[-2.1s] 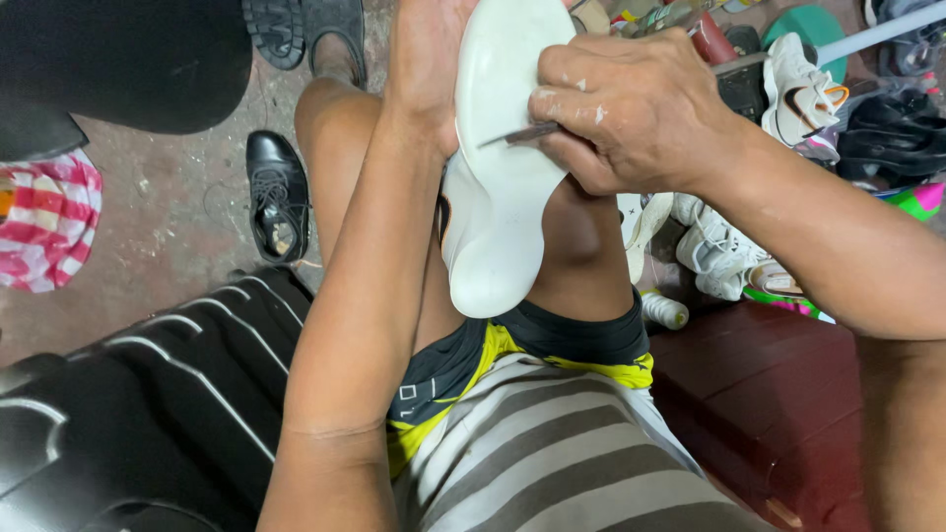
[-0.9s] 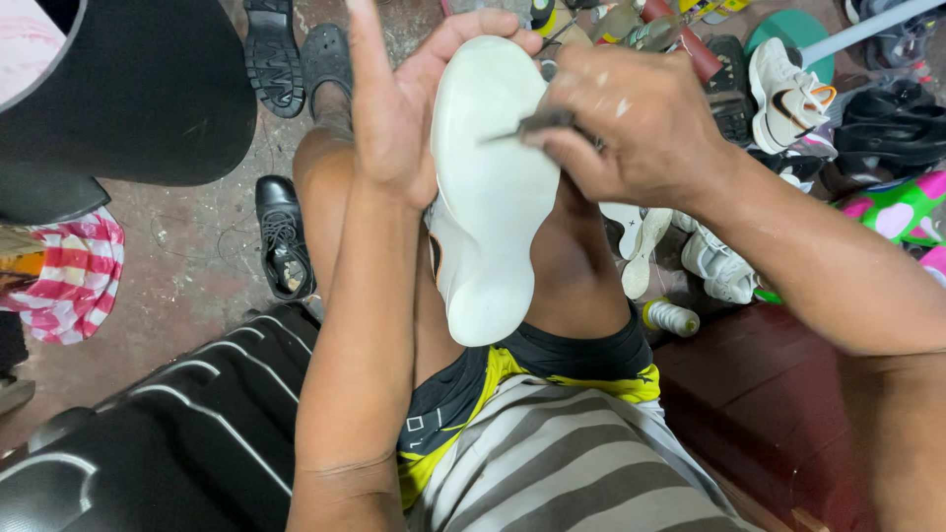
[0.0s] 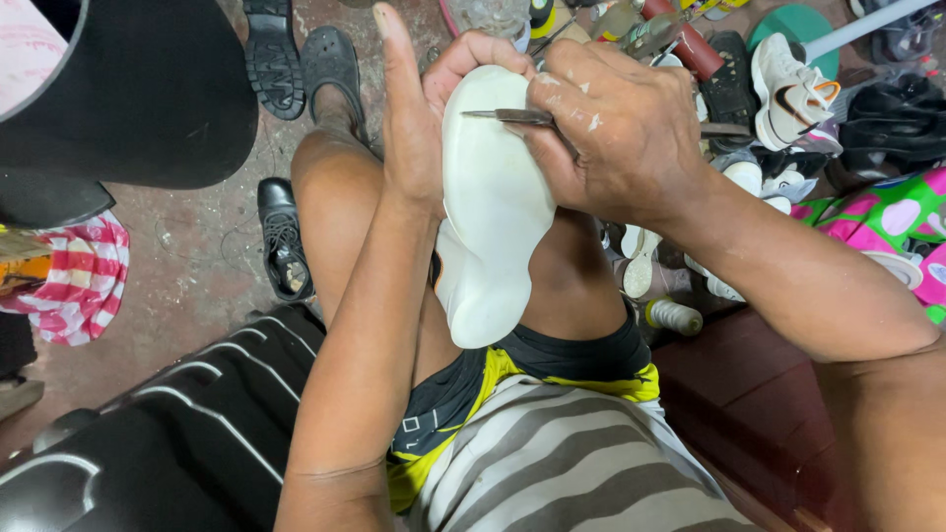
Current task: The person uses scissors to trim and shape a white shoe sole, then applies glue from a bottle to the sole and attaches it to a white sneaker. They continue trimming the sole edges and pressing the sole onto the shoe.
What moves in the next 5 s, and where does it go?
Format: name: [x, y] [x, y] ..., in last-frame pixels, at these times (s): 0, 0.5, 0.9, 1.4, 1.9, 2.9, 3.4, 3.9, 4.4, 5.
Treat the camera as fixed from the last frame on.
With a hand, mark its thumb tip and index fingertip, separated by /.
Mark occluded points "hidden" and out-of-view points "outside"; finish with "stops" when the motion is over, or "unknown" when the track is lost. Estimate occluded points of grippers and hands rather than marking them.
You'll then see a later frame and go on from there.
white sneaker: [491, 207] [503, 201] [506, 195] [506, 200] [497, 203] [517, 200] [585, 176] [539, 102] [528, 118] [485, 159]
metal scissors: [535, 118] [557, 114] [548, 101] [537, 146] [535, 117] [529, 197] [634, 131] [661, 188] hidden hidden
left hand: [375, 21]/[508, 69] [358, 29]/[509, 72] [359, 50]/[512, 84] [358, 50]/[512, 95] [362, 45]/[517, 90] [371, 47]/[518, 104] [440, 14]/[533, 47] [497, 50]/[483, 15] [488, 65]/[487, 67] [465, 135]/[468, 144]
right hand: [531, 130]/[535, 95] [532, 124]/[560, 111] [529, 117]/[556, 91] [510, 158]/[542, 135] [516, 128]/[535, 102] [536, 212]/[547, 189] [619, 143]/[618, 132] [656, 196]/[659, 202] [598, 246]/[588, 233] [587, 251]/[593, 262]

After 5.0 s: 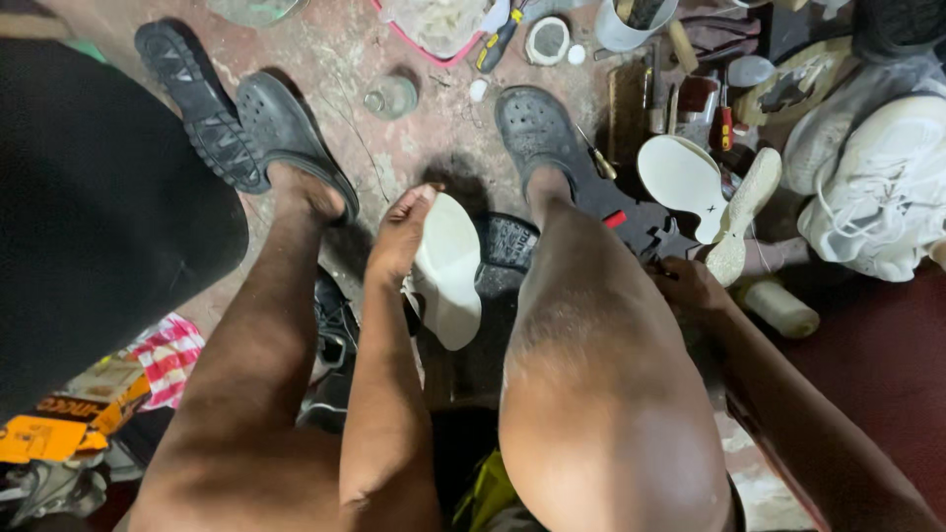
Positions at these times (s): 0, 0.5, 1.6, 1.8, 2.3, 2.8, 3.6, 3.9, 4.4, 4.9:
white sneaker: [449, 266] [474, 230] [482, 164] stops
metal scissors: hidden [651, 161] [606, 93] [598, 98] [592, 106] [627, 114] [618, 116] [617, 115] [607, 113] [617, 103]
small off-white rag: hidden [643, 146] [568, 113] [559, 116] [548, 121] [531, 124] [560, 127] [568, 124] [566, 128] [567, 119]
left hand: [428, 192]/[440, 188] [456, 167]/[448, 153] [565, 127]/[571, 117] [564, 117]/[568, 111] [544, 124]/[553, 127] [526, 128]/[531, 117] [552, 130]/[563, 123] [542, 123]/[566, 124] [556, 127]/[570, 123] [554, 128]/[561, 124]
right hand: [647, 276]/[658, 282] [654, 174]/[653, 178] [590, 97]/[600, 92] [582, 104]/[594, 98] [580, 113]/[587, 106] [610, 119]/[619, 115] [596, 121]/[614, 119] [601, 117]/[620, 117] [592, 125]/[609, 122] [597, 110]/[610, 110]

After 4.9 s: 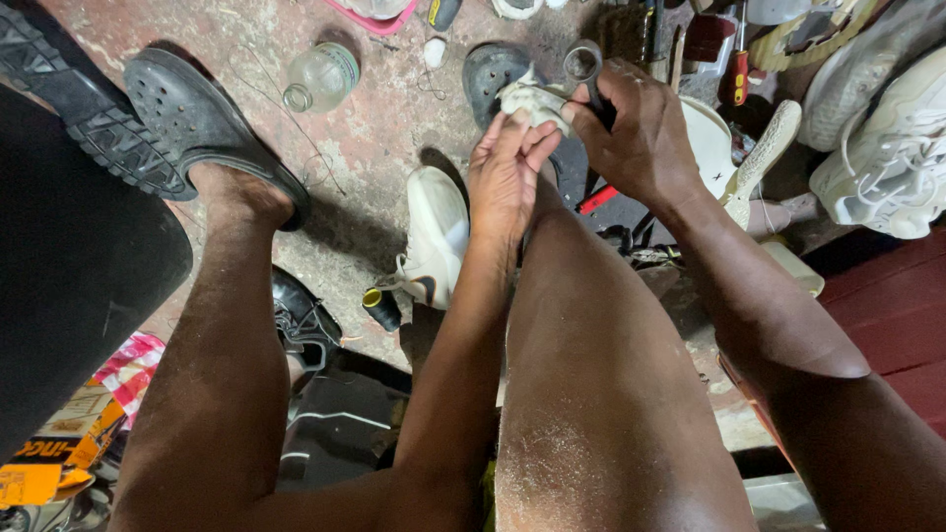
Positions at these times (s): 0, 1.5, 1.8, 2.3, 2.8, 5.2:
metal scissors: [590, 92] [569, 111] [566, 115] [586, 111] [576, 94] hidden
small off-white rag: [532, 103] [527, 113] [529, 128] [453, 112] [539, 107] hidden
left hand: [518, 116]/[526, 109] [528, 135]/[527, 112] [529, 122]/[529, 129] [454, 103]/[469, 97] [529, 107]/[539, 110] unknown
right hand: [566, 102]/[583, 100] [553, 127]/[574, 114] [559, 134]/[576, 121] [571, 126]/[592, 122] [560, 108]/[582, 102] unknown

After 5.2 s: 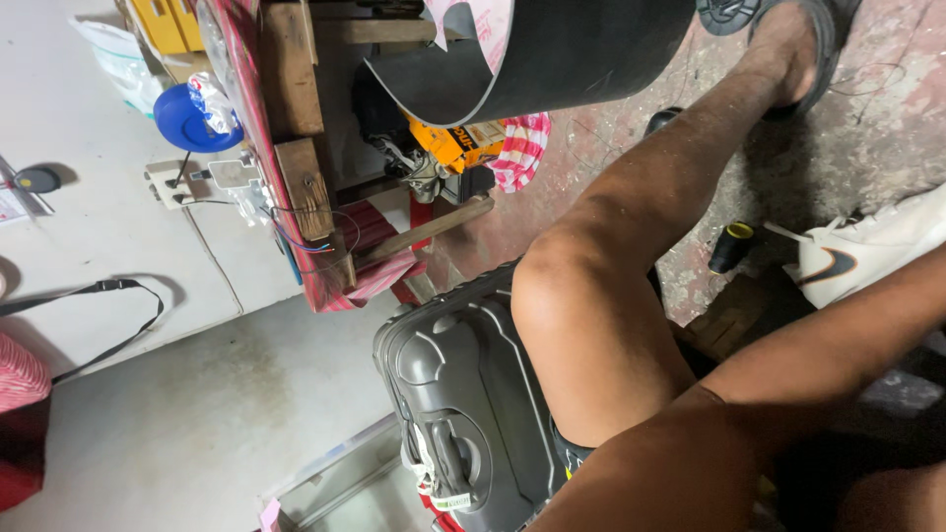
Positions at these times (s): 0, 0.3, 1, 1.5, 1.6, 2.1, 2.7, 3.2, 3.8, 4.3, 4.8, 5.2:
white sneaker: [875, 248] [875, 248] [875, 248] [875, 248] [875, 248] [875, 248] [875, 248] [875, 248] [892, 260] [921, 520] outside outside

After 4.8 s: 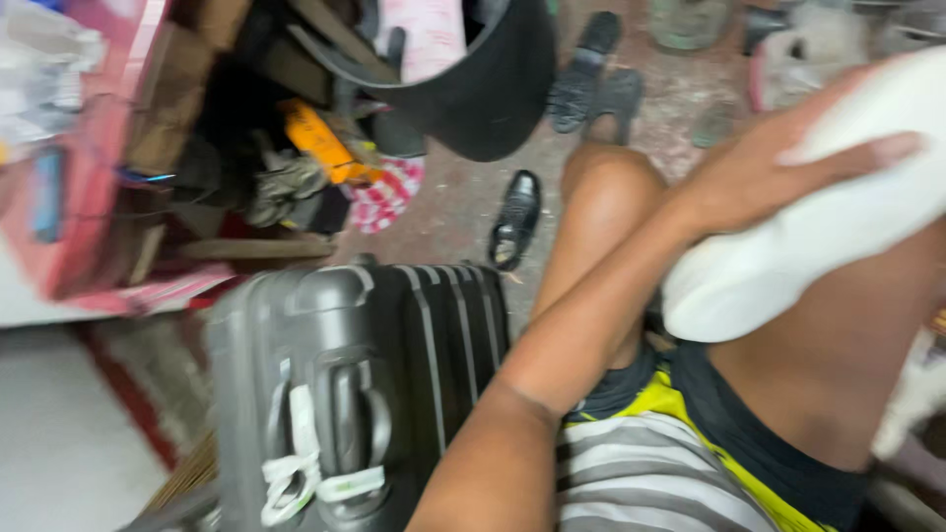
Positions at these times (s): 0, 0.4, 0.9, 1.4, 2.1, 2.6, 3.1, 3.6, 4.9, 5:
white sneaker: [820, 207] [830, 208] [817, 223] [774, 215] [858, 195] [886, 205] [861, 216] [751, 213] [790, 237] [785, 235]
small off-white rag: [907, 209] outside [847, 133] [857, 123] [872, 109] [917, 102] [779, 245] [763, 300] hidden hidden
left hand: [870, 153]/[860, 72] [762, 78]/[850, 60] [770, 96]/[857, 68] [780, 90]/[873, 56] [812, 150]/[877, 58] [796, 152]/[866, 49] [769, 145]/[850, 49] [645, 151]/[726, 68] [717, 128]/[821, 137] [709, 131]/[816, 140]
right hand: [826, 155]/[820, 143] outside [816, 156]/[844, 142] [768, 181]/[781, 150] [856, 146]/[880, 121] [926, 129]/outside [783, 262]/[796, 237] [799, 292]/[813, 280] [707, 258]/[714, 231] [723, 241]/[737, 221]

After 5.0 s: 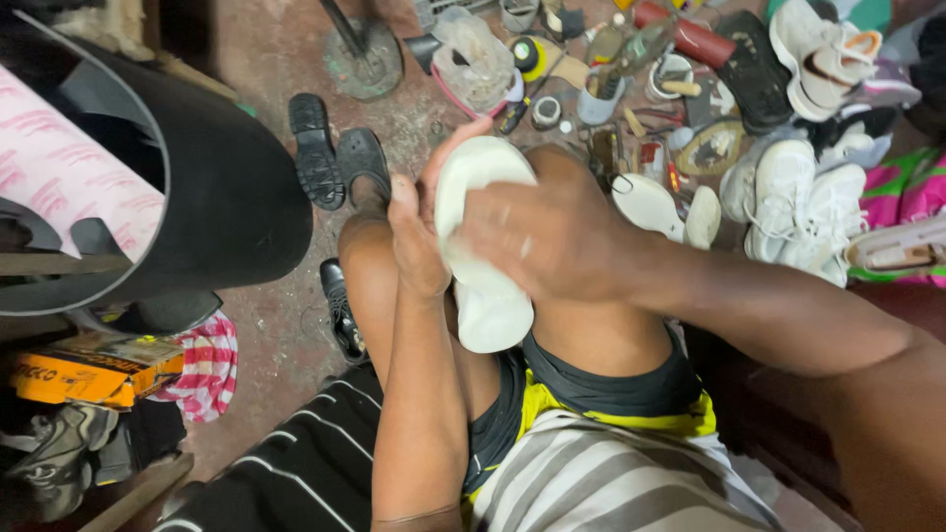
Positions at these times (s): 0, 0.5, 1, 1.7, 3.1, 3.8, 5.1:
white sneaker: [485, 244] [468, 171] [464, 165] [506, 128] [510, 265] [517, 254] [523, 241]
metal scissors: hidden hidden [601, 158] [591, 158] [657, 175] [608, 176] [616, 166]
left hand: [397, 169]/[484, 124] [432, 139]/[436, 92] [420, 119]/[442, 99] [468, 106]/[480, 89] [513, 155]/[563, 147] [514, 151]/[560, 154] [513, 148]/[557, 146]
right hand: [474, 248]/[469, 229] [634, 90]/[645, 89] [611, 220]/[614, 213] [587, 168]/[607, 137] [674, 166]/[665, 160] [602, 193]/[620, 170] [589, 193]/[634, 167]

